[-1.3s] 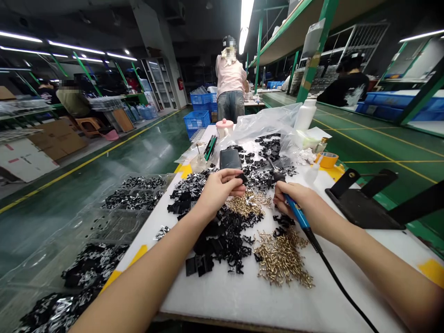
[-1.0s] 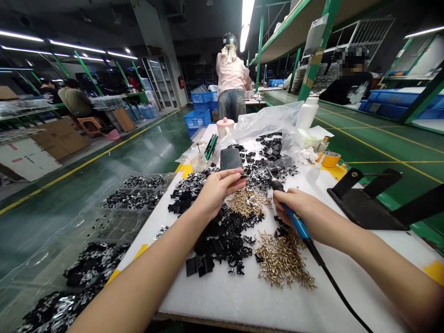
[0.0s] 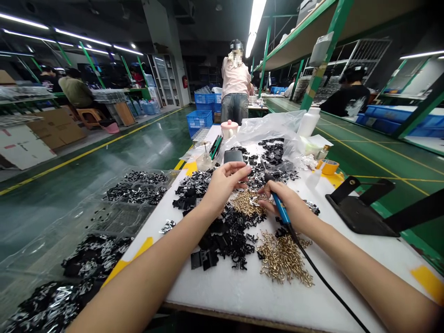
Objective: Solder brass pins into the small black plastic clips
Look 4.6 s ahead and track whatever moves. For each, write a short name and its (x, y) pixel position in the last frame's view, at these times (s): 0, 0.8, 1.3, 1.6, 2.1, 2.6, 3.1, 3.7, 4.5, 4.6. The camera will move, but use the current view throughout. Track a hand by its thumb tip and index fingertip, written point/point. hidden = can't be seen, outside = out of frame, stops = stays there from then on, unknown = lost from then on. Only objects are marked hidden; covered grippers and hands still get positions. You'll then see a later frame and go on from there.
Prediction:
blue soldering iron: (279, 204) (302, 200) (299, 202) (300, 202) (303, 200) (302, 200) (300, 202) (298, 202) (292, 207) (292, 207)
small black plastic clip: (248, 170) (266, 190) (274, 191) (272, 190) (272, 190) (271, 193) (270, 194) (270, 191) (268, 194) (268, 194)
left hand: (252, 170)/(249, 168) (269, 199)/(269, 183) (279, 198)/(277, 184) (274, 196)/(272, 183) (276, 197)/(273, 185) (275, 201)/(273, 190) (276, 202)/(271, 193) (276, 200)/(271, 188) (265, 195)/(266, 191) (266, 195)/(267, 192)
right hand: (265, 201)/(271, 201) (278, 199)/(291, 201) (281, 197)/(289, 201) (281, 197)/(289, 200) (282, 199)/(292, 198) (280, 201)/(292, 200) (279, 201)/(290, 199) (276, 202)/(287, 200) (278, 204)/(281, 204) (278, 204)/(281, 205)

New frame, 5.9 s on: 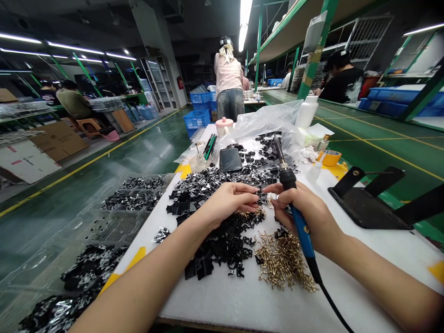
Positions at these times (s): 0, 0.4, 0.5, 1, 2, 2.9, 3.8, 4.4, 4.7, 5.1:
blue soldering iron: (296, 214) (290, 220) (290, 220) (286, 219) (324, 202) (322, 205) (323, 202) (323, 201) (323, 200) (340, 195)
small black plastic clip: (262, 198) (260, 197) (259, 197) (261, 199) (242, 175) stops
left hand: (261, 199)/(263, 194) (260, 199)/(262, 193) (260, 199)/(262, 193) (259, 199)/(263, 194) (243, 181)/(243, 168) (243, 181)/(241, 173) stops
right hand: (280, 207)/(281, 215) (278, 209)/(277, 221) (279, 208)/(277, 221) (274, 210)/(274, 217) (292, 186)/(281, 187) (294, 192)/(287, 204) (294, 191)/(287, 201) (295, 190)/(288, 200) (295, 190)/(289, 199) (307, 180)/(296, 188)

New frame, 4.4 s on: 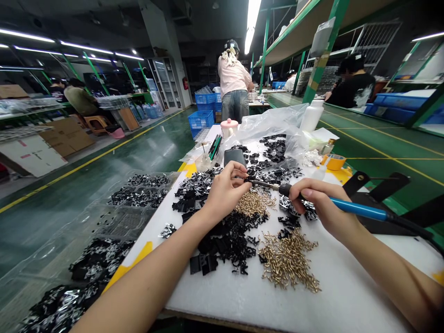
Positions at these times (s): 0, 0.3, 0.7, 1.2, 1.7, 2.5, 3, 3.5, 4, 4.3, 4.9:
blue soldering iron: (327, 203) (328, 202) (346, 197) (333, 183) (308, 202) (305, 206) (297, 209) (293, 216) (289, 221) (287, 226) (285, 225)
small black plastic clip: (249, 177) (249, 177) (247, 178) (255, 185) (276, 193) hidden hidden hidden hidden hidden hidden
small black plastic clip: hidden hidden hidden hidden hidden hidden hidden hidden (231, 208) (229, 204) (239, 184)
left hand: (250, 185)/(247, 175) (251, 185)/(247, 176) (249, 184)/(244, 175) (256, 192)/(256, 184) (273, 201)/(268, 188) (232, 193)/(238, 187) (252, 186)/(256, 184) (237, 199)/(236, 197) (227, 213)/(229, 205) (224, 203)/(228, 201) (238, 189)/(239, 184)
right hand: (300, 191)/(293, 200) (300, 191)/(294, 200) (312, 182)/(302, 189) (306, 169)/(303, 180) (283, 200)/(294, 199) (290, 199)/(297, 203) (276, 204)/(287, 210) (272, 220)/(281, 218) (275, 225)/(277, 221) (272, 229)/(277, 229) (277, 225)/(277, 226)

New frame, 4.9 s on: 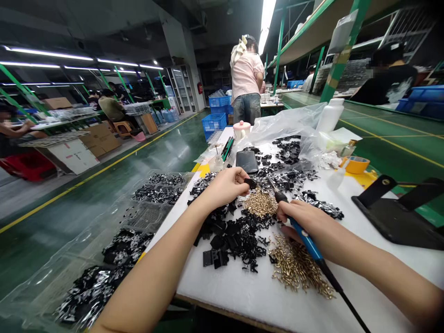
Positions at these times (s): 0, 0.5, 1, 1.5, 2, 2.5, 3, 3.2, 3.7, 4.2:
blue soldering iron: (297, 227) (317, 207) (311, 212) (310, 211) (311, 209) (309, 213) (308, 218) (309, 218) (316, 211) (316, 210)
small black plastic clip: (250, 183) (270, 193) (273, 197) (280, 196) (282, 197) (284, 197) (280, 196) (280, 195) (285, 193) (285, 192)
left hand: (249, 188)/(250, 184) (273, 194)/(270, 191) (277, 205)/(280, 193) (280, 201)/(284, 189) (281, 194)/(282, 187) (284, 197)/(283, 188) (287, 203)/(282, 192) (286, 202)/(280, 191) (283, 201)/(283, 187) (287, 201)/(283, 189)
right hand: (289, 226)/(289, 227) (291, 204)/(303, 204) (290, 210)/(296, 210) (293, 208)/(297, 210) (292, 204)/(297, 207) (297, 209)/(296, 212) (294, 210)/(293, 214) (292, 211)/(290, 211) (294, 205)/(300, 206) (297, 207)/(300, 208)

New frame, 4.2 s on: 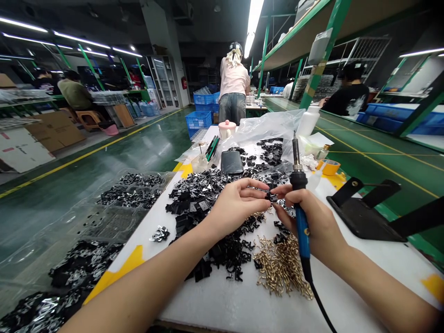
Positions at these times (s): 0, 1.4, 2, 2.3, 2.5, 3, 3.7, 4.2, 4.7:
blue soldering iron: (301, 215) (299, 222) (306, 210) (307, 210) (333, 207) (333, 209) (334, 205) (337, 207) (332, 209)
small black plastic clip: (271, 196) (269, 203) (268, 198) (261, 194) (254, 186) (246, 180) (247, 179) (248, 181) (244, 183)
left hand: (273, 206)/(269, 193) (259, 201)/(269, 195) (266, 205)/(276, 192) (263, 199)/(264, 188) (258, 192)/(253, 179) (248, 187)/(245, 177) (250, 183)/(241, 176) (249, 186)/(239, 179) (249, 187)/(235, 182)
right hand: (283, 211)/(287, 213) (284, 211)/(285, 220) (280, 205)/(292, 207) (281, 201)/(289, 205) (304, 191)/(291, 186) (303, 196)/(294, 200) (306, 193)/(298, 195) (309, 195)/(300, 198) (304, 197)/(295, 200)

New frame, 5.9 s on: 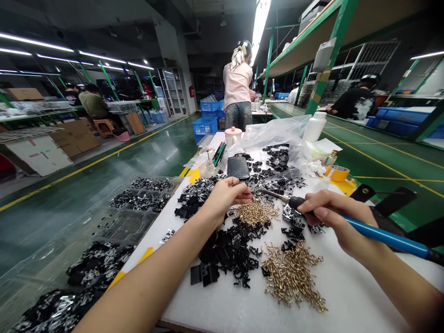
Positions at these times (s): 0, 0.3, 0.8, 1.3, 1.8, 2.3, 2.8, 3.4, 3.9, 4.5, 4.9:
blue soldering iron: (343, 221) (340, 222) (340, 219) (358, 208) (323, 196) (297, 202) (307, 199) (307, 218) (307, 219) (299, 219) (292, 234)
small black plastic clip: (251, 189) (250, 189) (251, 189) (251, 187) (257, 193) (264, 197) (270, 204) (279, 210) (274, 199) (258, 189) (252, 185)
left hand: (253, 190)/(241, 189) (252, 189)/(241, 189) (252, 190)/(241, 189) (252, 190)/(241, 189) (262, 192)/(249, 190) (268, 192)/(266, 191) (273, 211)/(274, 198) (288, 222)/(286, 200) (281, 208)/(279, 193) (263, 196)/(259, 184) (256, 191)/(254, 182)
right hand: (312, 208)/(301, 212) (308, 209)/(298, 215) (312, 206)/(301, 211) (325, 192)/(314, 193) (304, 186)/(308, 193) (290, 199)/(291, 199) (294, 193)/(297, 195) (288, 212)/(293, 216) (286, 211)/(292, 215) (286, 218)/(288, 220) (290, 236)/(285, 232)

